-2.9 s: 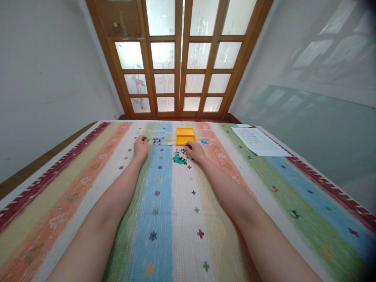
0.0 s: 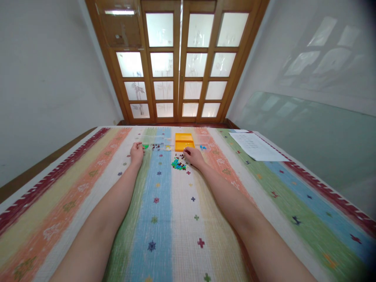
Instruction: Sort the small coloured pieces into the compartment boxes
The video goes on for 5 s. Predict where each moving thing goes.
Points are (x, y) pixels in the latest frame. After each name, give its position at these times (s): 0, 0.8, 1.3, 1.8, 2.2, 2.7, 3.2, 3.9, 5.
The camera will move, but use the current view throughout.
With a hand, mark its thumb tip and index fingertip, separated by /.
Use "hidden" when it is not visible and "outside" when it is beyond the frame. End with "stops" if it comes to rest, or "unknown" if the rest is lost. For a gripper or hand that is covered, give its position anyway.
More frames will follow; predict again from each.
small dark piece: hidden hidden hidden hidden (175, 156) (161, 145) (157, 145) hidden hidden
small white piece: hidden hidden hidden hidden hidden hidden hidden (182, 156) (189, 145)
left hand: (141, 146)/(143, 143) (176, 160)/(179, 158) (174, 159)/(177, 157) (175, 161)/(178, 159) (174, 159)/(177, 157) (162, 149)/(165, 146) (157, 148)/(159, 145) (164, 154)/(167, 152) (176, 162)/(180, 160)
right hand: (185, 153)/(184, 154) (185, 152)/(184, 154) (185, 152)/(184, 154) (185, 152)/(184, 154) (185, 152)/(184, 154) (185, 152)/(184, 154) (186, 154)/(184, 156) (184, 161)/(183, 160) (192, 148)/(188, 147)

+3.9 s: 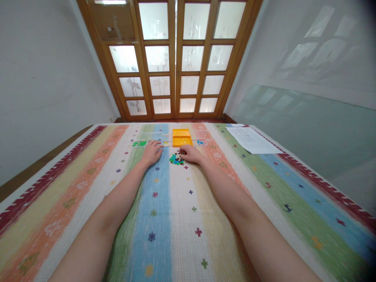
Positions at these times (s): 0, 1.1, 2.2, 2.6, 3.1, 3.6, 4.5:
small white piece: (180, 151) (187, 141) hidden hidden hidden hidden hidden
left hand: (162, 150)/(165, 148) (174, 158)/(178, 156) (171, 153)/(174, 151) (166, 151)/(170, 148) (159, 146)/(161, 142) (158, 148)/(159, 142) (161, 149)/(162, 144)
right hand: (182, 156)/(181, 155) (189, 143)/(186, 142) (189, 143)/(186, 142) (189, 143)/(186, 143) (189, 143)/(185, 143) (177, 151)/(174, 152) (176, 154)/(173, 155)

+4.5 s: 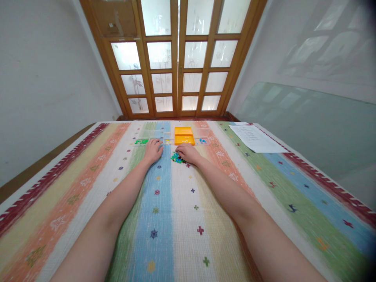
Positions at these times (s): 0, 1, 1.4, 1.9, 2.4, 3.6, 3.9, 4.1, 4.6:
small dark piece: hidden hidden hidden hidden hidden (168, 146) (157, 140) (155, 140) hidden
left hand: (163, 147)/(164, 142) (168, 152)/(171, 149) (167, 152)/(171, 150) (167, 152)/(171, 150) (169, 153)/(172, 152) (168, 148)/(170, 148) (156, 142)/(158, 141) (154, 142)/(155, 138) (160, 145)/(163, 143)
right hand: (178, 152)/(175, 154) (180, 148)/(177, 147) (175, 155)/(172, 154) (175, 153)/(172, 152) (188, 141)/(185, 137) (187, 144)/(185, 139) (186, 145)/(184, 141) (186, 145)/(184, 141) (177, 154)/(178, 154)

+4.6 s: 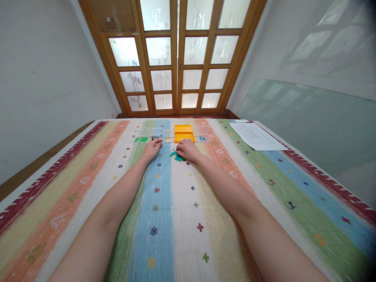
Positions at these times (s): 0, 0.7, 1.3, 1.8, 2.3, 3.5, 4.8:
small white piece: hidden hidden (179, 148) (187, 137) hidden hidden hidden
small green piece: hidden hidden hidden hidden hidden (170, 153) (140, 137)
left hand: (160, 143)/(163, 141) (166, 148)/(169, 148) (166, 148)/(170, 148) (166, 149)/(170, 148) (166, 149)/(170, 149) (170, 156)/(171, 155) (140, 138)/(140, 136)
right hand: (177, 151)/(177, 151) (179, 152)/(177, 151) (180, 151)/(178, 152) (189, 140)/(186, 138) (197, 136)/(195, 133) (194, 138)/(192, 133) (192, 139)/(189, 136)

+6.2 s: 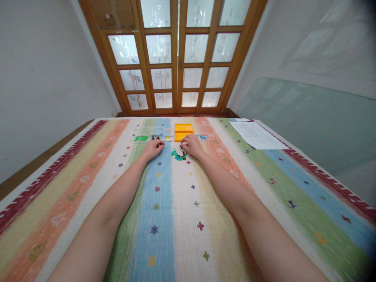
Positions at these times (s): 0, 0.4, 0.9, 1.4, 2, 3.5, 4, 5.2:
small blue piece: (182, 143) (202, 134) (205, 134) hidden hidden hidden hidden hidden
small green piece: hidden hidden hidden hidden (172, 152) (142, 136) hidden hidden
small blue piece: hidden hidden hidden hidden hidden hidden (176, 149) (206, 133)
left hand: (164, 146)/(165, 146) (166, 149)/(167, 149) (171, 156)/(171, 156) (172, 156)/(175, 154) (171, 155)/(173, 154) (142, 138)/(142, 136) (159, 144)/(160, 143) (170, 152)/(172, 151)
right hand: (183, 144)/(181, 144) (204, 134)/(202, 132) (207, 133)/(206, 133) (204, 134)/(202, 133) (197, 135)/(195, 135) (180, 150)/(178, 151) (178, 151)/(176, 152) (207, 133)/(206, 133)

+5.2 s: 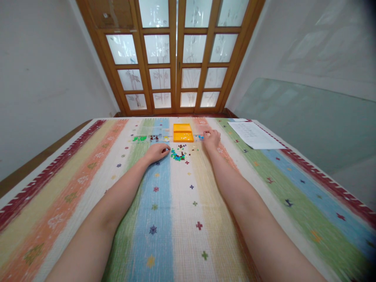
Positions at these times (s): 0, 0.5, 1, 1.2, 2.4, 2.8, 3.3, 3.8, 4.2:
small green piece: hidden hidden (172, 152) (172, 152) (139, 138) (138, 138) hidden hidden hidden
left hand: (168, 152)/(171, 151) (169, 154)/(169, 155) (172, 156)/(171, 157) (172, 156)/(173, 156) (139, 138)/(139, 139) (139, 138)/(138, 139) (165, 147)/(166, 147) (171, 151)/(174, 149) (170, 152)/(172, 151)
right hand: (206, 133)/(204, 133) (207, 135)/(204, 134) (196, 136)/(193, 136) (194, 137)/(192, 136) (188, 140)/(186, 140) (183, 144)/(181, 145) (180, 149)/(178, 150) (181, 146)/(179, 147) (181, 145)/(179, 146)

